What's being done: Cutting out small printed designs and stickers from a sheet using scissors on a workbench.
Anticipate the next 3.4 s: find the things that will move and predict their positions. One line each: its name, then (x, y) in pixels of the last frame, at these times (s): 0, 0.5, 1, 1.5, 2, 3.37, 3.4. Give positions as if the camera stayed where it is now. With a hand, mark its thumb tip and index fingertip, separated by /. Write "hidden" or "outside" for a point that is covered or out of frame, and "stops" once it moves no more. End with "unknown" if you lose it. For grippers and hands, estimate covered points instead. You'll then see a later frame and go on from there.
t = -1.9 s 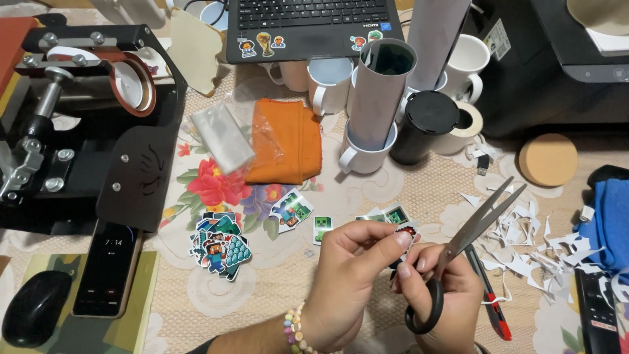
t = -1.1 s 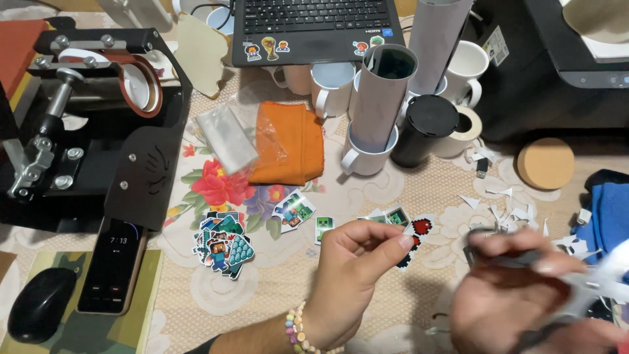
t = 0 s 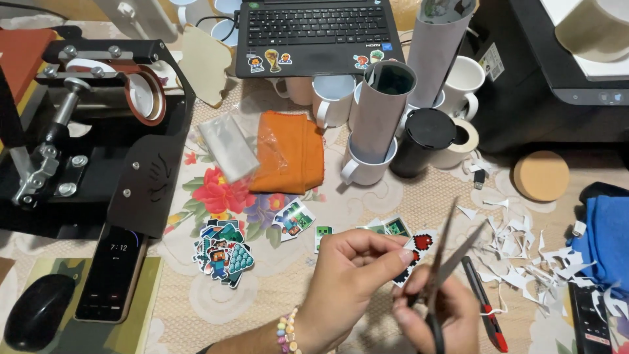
black-handled scissors: (433, 280) (421, 282) (436, 280) (424, 310) (522, 249) (542, 266) (550, 257)
pixel hearts sticker strip: (413, 257) (408, 256) (420, 309) (409, 300) (425, 331) hidden hidden
left hand: (409, 255)/(407, 252) (400, 255)/(398, 254) (418, 303)/(406, 309) (403, 293)/(398, 296) (415, 329)/(411, 325) (381, 279)/(366, 289) (395, 301)/(371, 307)
right hand: (396, 307)/(408, 293) (388, 303)/(400, 300) (416, 308)/(418, 305) (397, 326)/(406, 321) (485, 239)/(505, 239) (542, 319)/(496, 277) (543, 309)/(508, 261)

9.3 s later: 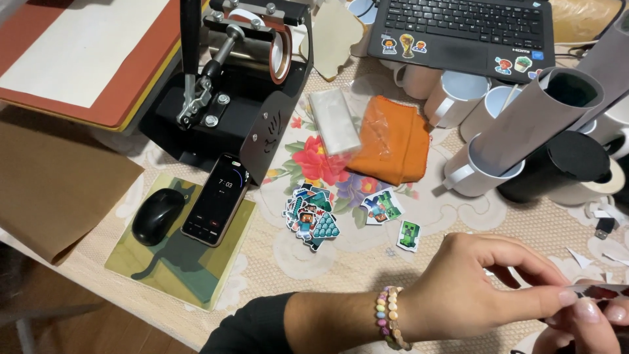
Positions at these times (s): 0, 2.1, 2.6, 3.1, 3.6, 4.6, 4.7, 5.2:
black-handled scissors: hidden hidden hidden (495, 303) (539, 287) (491, 310) stops
pixel hearts sticker strip: (599, 292) hidden hidden (455, 303) (492, 267) (524, 277) (523, 277) (518, 273)
left hand: (568, 295)/(565, 290) (185, 188)/(200, 192) (188, 190)/(208, 176) (291, 226)/(292, 217) (470, 268)/(465, 271) (497, 286)/(495, 295) (496, 287)/(493, 296) (491, 283)/(488, 291)

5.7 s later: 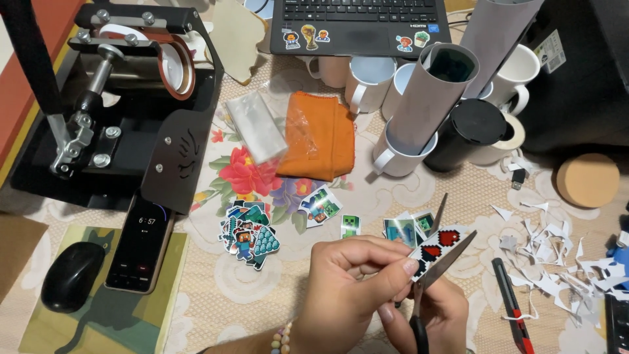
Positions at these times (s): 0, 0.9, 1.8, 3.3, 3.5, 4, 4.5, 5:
black-handled scissors: (419, 286) (417, 290) (417, 292) (425, 298) (424, 297) (425, 296) (423, 291) (468, 268)
pixel hearts sticker strip: (431, 253) (428, 260) (426, 263) (423, 268) (422, 268) (422, 265) (424, 264) (415, 264)
left hand: (410, 266)/(410, 272) (410, 268)/(408, 279) (408, 273)/(406, 275) (422, 272)/(410, 282) (419, 274)/(410, 278) (415, 273)/(413, 283) (421, 268)/(417, 286) (411, 269)/(404, 268)
right hand: (381, 304)/(400, 305) (382, 307)/(398, 313) (380, 310)/(396, 315) (389, 315)/(402, 316) (388, 314)/(400, 315) (390, 310)/(402, 310) (385, 302)/(402, 303) (419, 290)/(436, 282)

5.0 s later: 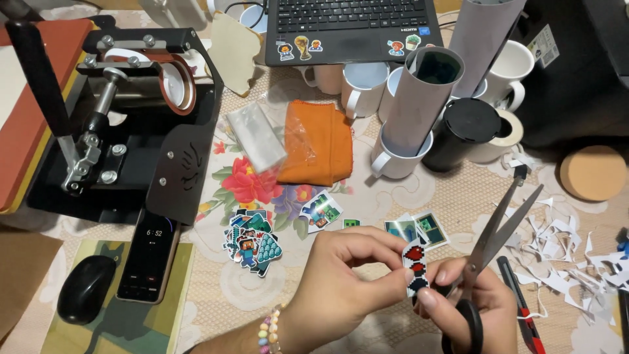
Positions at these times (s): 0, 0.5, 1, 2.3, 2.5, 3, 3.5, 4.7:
black-handled scissors: (472, 270) (411, 293) (424, 280) (420, 282) (420, 285) stops
pixel hearts sticker strip: (417, 268) (380, 302) (398, 295) (393, 300) stops
left hand: (411, 274)/(404, 273) (238, 265)/(229, 251) (176, 311)/(119, 276) (174, 315)/(150, 267) (176, 325)/(160, 275) (168, 310)/(129, 261) (167, 278)/(139, 232) (184, 303)/(121, 266)
right hand: (424, 295)/(440, 286) (395, 309)/(403, 309) (402, 300)/(406, 300) (397, 306)/(404, 309) (396, 308)/(403, 311) stops

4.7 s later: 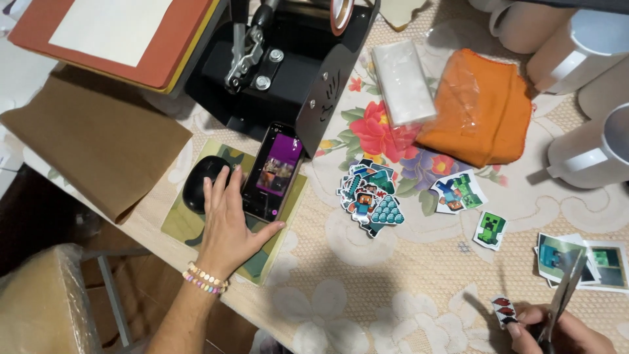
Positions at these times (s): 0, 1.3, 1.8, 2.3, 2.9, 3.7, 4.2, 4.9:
black-handled scissors: (554, 313) (563, 314) (559, 317) (561, 315) (560, 314) (543, 312) (627, 322) outside
pixel hearts sticker strip: (504, 312) (511, 315) (508, 315) (510, 314) (507, 315) (495, 307) (583, 294) outside
left hand: (284, 224)/(240, 170) (288, 253)/(274, 195) (294, 250)/(285, 190) (268, 236)/(246, 186) (292, 240)/(270, 177) (381, 280)/(350, 197) (587, 302)/(582, 300) (625, 348)/(613, 348)
right hand: (507, 323)/(514, 328) (514, 326)/(521, 330) (512, 326)/(518, 333) (512, 324)/(517, 329) (508, 328)/(516, 334) (499, 322)/(512, 321) (557, 315)/(580, 318) outside

